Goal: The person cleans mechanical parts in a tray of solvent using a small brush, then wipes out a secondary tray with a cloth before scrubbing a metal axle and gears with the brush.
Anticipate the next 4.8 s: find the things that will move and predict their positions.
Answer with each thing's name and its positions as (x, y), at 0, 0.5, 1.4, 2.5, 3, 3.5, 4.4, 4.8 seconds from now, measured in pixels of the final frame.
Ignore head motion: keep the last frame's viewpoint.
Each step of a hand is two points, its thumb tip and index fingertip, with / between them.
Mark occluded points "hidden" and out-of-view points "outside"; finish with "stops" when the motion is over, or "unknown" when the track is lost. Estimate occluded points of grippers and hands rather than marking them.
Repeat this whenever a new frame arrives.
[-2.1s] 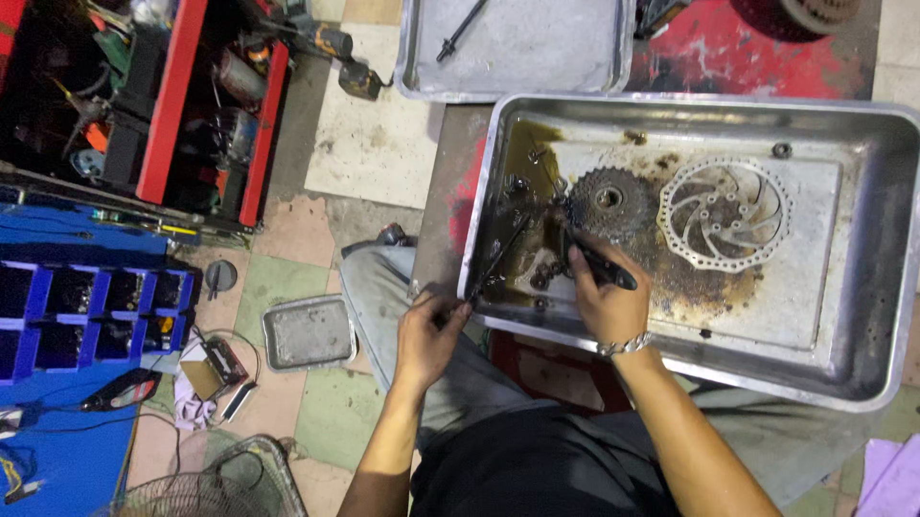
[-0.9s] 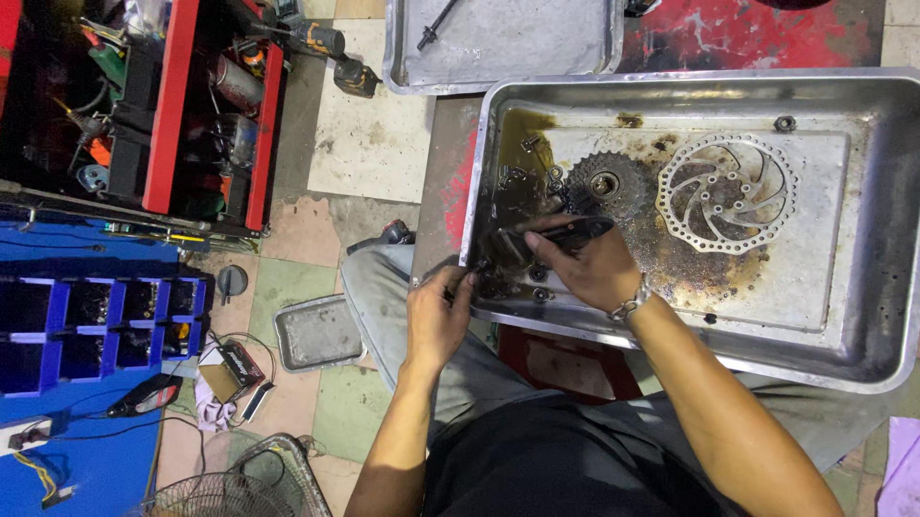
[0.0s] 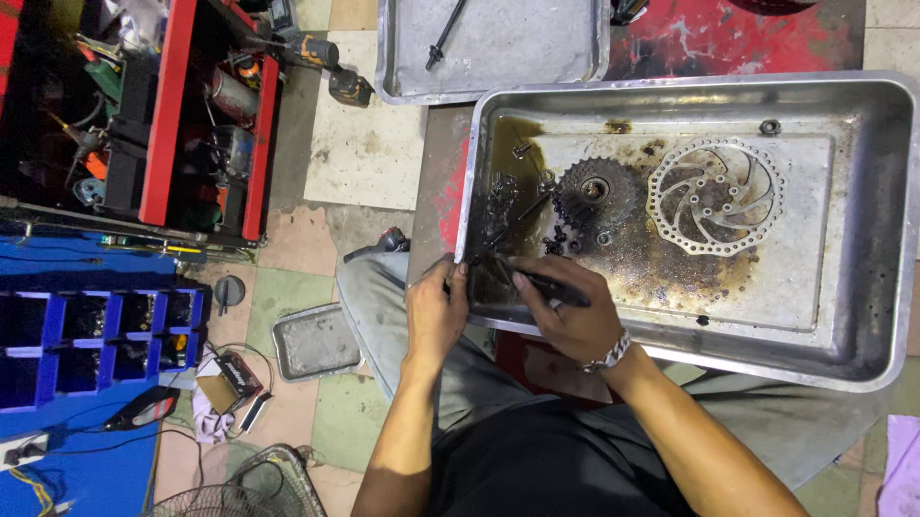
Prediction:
black-handled cleaning brush: (535, 280) (525, 294) (527, 288) (559, 189) (554, 211) (526, 238) (536, 285) (530, 294)
long dark metal axle: (506, 230) (508, 228) (509, 220) (488, 233) (474, 244) (469, 250) (489, 232) (492, 234)
left hand: (462, 263)/(455, 272) (462, 257)/(463, 269) (451, 245)/(464, 279) (451, 258)/(445, 288) (440, 289)/(430, 284) (451, 298)/(441, 291) (478, 282)/(471, 274) (482, 282)/(479, 269)
right hand: (516, 281)/(515, 264) (515, 295)/(509, 274) (513, 284)/(508, 262) (551, 188)/(550, 183) (541, 206)/(541, 199) (512, 247)/(509, 240) (522, 289)/(516, 267) (516, 296)/(508, 274)

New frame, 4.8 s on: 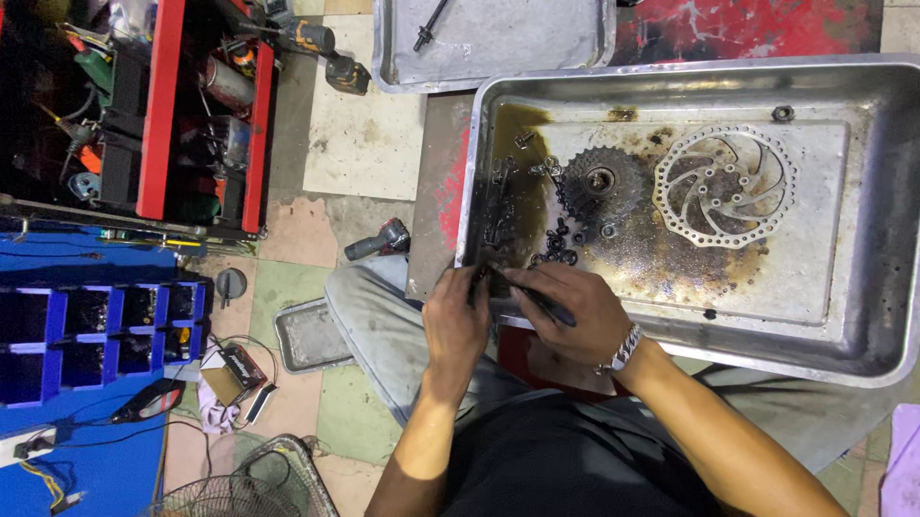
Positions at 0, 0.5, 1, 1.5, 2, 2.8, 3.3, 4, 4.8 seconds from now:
black-handled cleaning brush: (532, 294) (531, 284) (535, 275) (539, 284) (548, 229) (548, 212) (537, 217) (550, 222) (543, 237)
left hand: (482, 280)/(479, 266) (486, 284)/(483, 269) (482, 276)/(472, 271) (479, 271)/(476, 274) (458, 280)/(470, 294) (483, 289)/(496, 292) (496, 282)/(485, 273) (463, 243)/(449, 226) (453, 241)/(449, 220)
right hand: (517, 296)/(509, 273) (519, 286)/(512, 264) (522, 277)/(519, 259) (525, 287)/(519, 266) (525, 233)/(520, 224) (531, 204)/(524, 190) (493, 229)/(512, 201) (534, 214)/(540, 204) (531, 224)/(528, 227)

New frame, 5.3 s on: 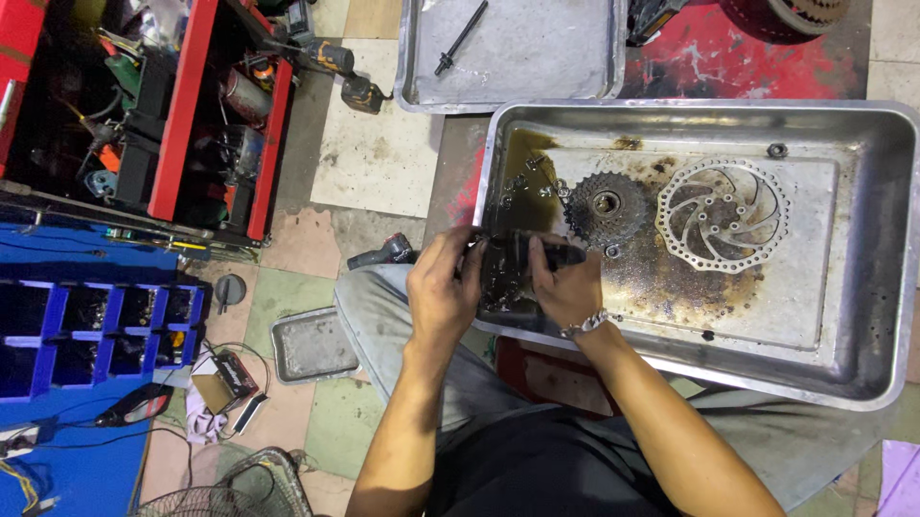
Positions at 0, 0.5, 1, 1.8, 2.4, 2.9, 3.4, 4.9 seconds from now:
black-handled cleaning brush: (548, 253) (550, 251) (541, 246) (539, 245) (577, 266) (559, 267) (559, 317) (559, 317)
long dark metal axle: (500, 240) (499, 241) (501, 235) (500, 229) (508, 230) (500, 284) (504, 273) hidden
left hand: (478, 245)/(471, 228) (486, 240)/(471, 234) (484, 227)/(468, 230) (483, 218)/(460, 230) (482, 227)/(457, 244) (511, 321)/(493, 322) (492, 321)/(463, 315) unknown
right hand: (533, 240)/(533, 243) (537, 239)/(536, 244) (527, 238)/(523, 238) (525, 232)/(521, 228) (568, 265)/(563, 249) (590, 308)/(581, 266) (550, 252)/(542, 220) (66, 484)/(109, 452)

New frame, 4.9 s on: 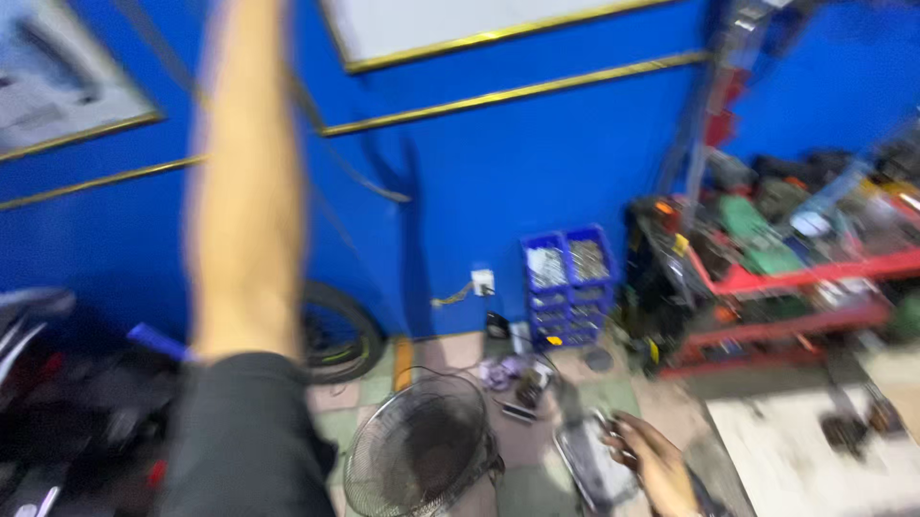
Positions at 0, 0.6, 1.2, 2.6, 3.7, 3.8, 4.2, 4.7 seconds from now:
metal air blow gun: hidden (408, 135) (537, 424) (544, 389) (701, 480) (706, 486) (708, 487) (696, 471)
orange air hose: hidden outside (298, 289) (391, 247) (560, 307) (587, 328) (620, 411) (631, 427)
left hand: (335, 31)/(305, 19) (408, 140)/(404, 128) (546, 403)/(535, 410) (557, 391)/(557, 380) (623, 370)/(615, 368) (640, 388)/(628, 390) (656, 438)/(649, 438) (663, 457)/(655, 458)
right hand: (628, 428)/(616, 415) (520, 402)/(516, 394) (552, 443)/(546, 442) (551, 393)/(547, 388) (691, 477)/(701, 485) (697, 483)/(709, 492) (703, 481)/(703, 485) (689, 465)/(700, 474)

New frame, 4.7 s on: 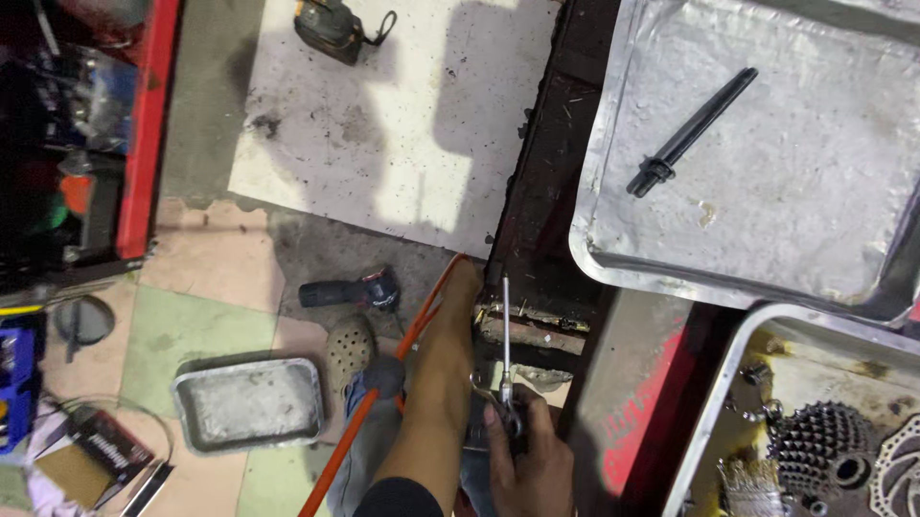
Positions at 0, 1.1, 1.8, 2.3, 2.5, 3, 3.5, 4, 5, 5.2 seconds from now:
short black axle with cone nut: (693, 132) (693, 132) (693, 132) (693, 132) (693, 132) (741, 141) hidden hidden hidden hidden
metal air blow gun: (507, 398) (629, 509) outside outside outside outside hidden hidden hidden hidden
orange air hose: (410, 337) (131, 413) outside outside outside outside hidden hidden hidden hidden
left hand: (476, 255)/(472, 260) (470, 387)/(462, 375) outside outside/(574, 455) (574, 270)/(557, 253) (627, 220)/(618, 211) (401, 375)/(404, 296) (183, 511)/(176, 412) (129, 513)/(144, 463) (145, 504)/(167, 451)
right hand: (493, 409)/(514, 387) (592, 516)/(595, 479) outside outside outside outside unknown

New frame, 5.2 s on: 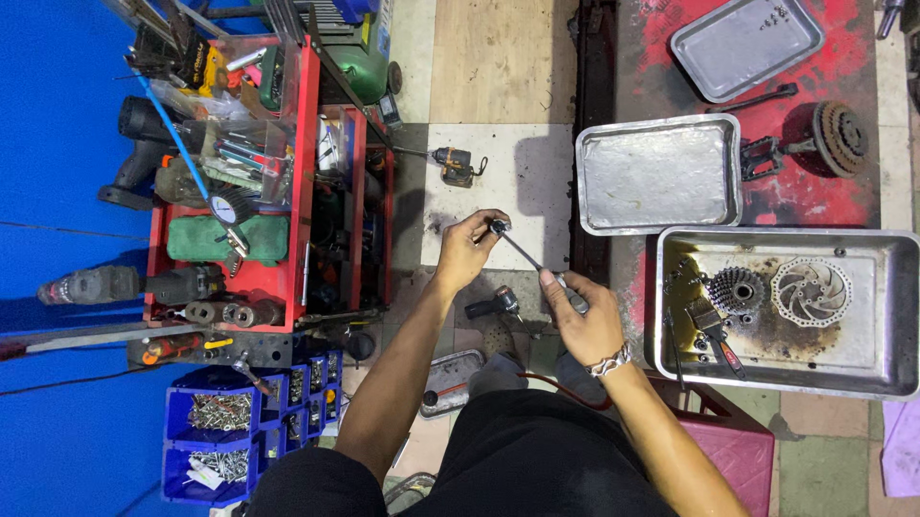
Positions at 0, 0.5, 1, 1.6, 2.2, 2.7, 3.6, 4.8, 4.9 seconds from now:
short black axle with cone nut: (497, 225) (503, 216) (505, 205) (508, 215) (498, 205) (507, 207) (554, 220) (640, 173) (640, 173)
metal air blow gun: (565, 290) (573, 283) (571, 272) (583, 241) (557, 282) (554, 277) (627, 287) (673, 302) (648, 278)
orange air hose: (543, 379) (544, 377) (546, 373) (545, 366) (544, 365) (546, 365) (557, 369) (420, 389) (413, 398)
left hand: (500, 233)/(505, 218) (502, 242)/(508, 220) (498, 251)/(506, 232) (498, 261)/(506, 241) (500, 253)/(488, 233) (506, 253)/(491, 233) (540, 251)/(543, 243) (590, 222)/(565, 211) (581, 237)/(580, 233)
right hand: (545, 276)/(559, 278) (557, 273)/(576, 270) (553, 262)/(573, 261) (565, 228)/(583, 233) (534, 275)/(551, 279) (531, 267)/(551, 271) (612, 273)/(622, 281) (660, 288)/(653, 289) (644, 277)/(634, 280)

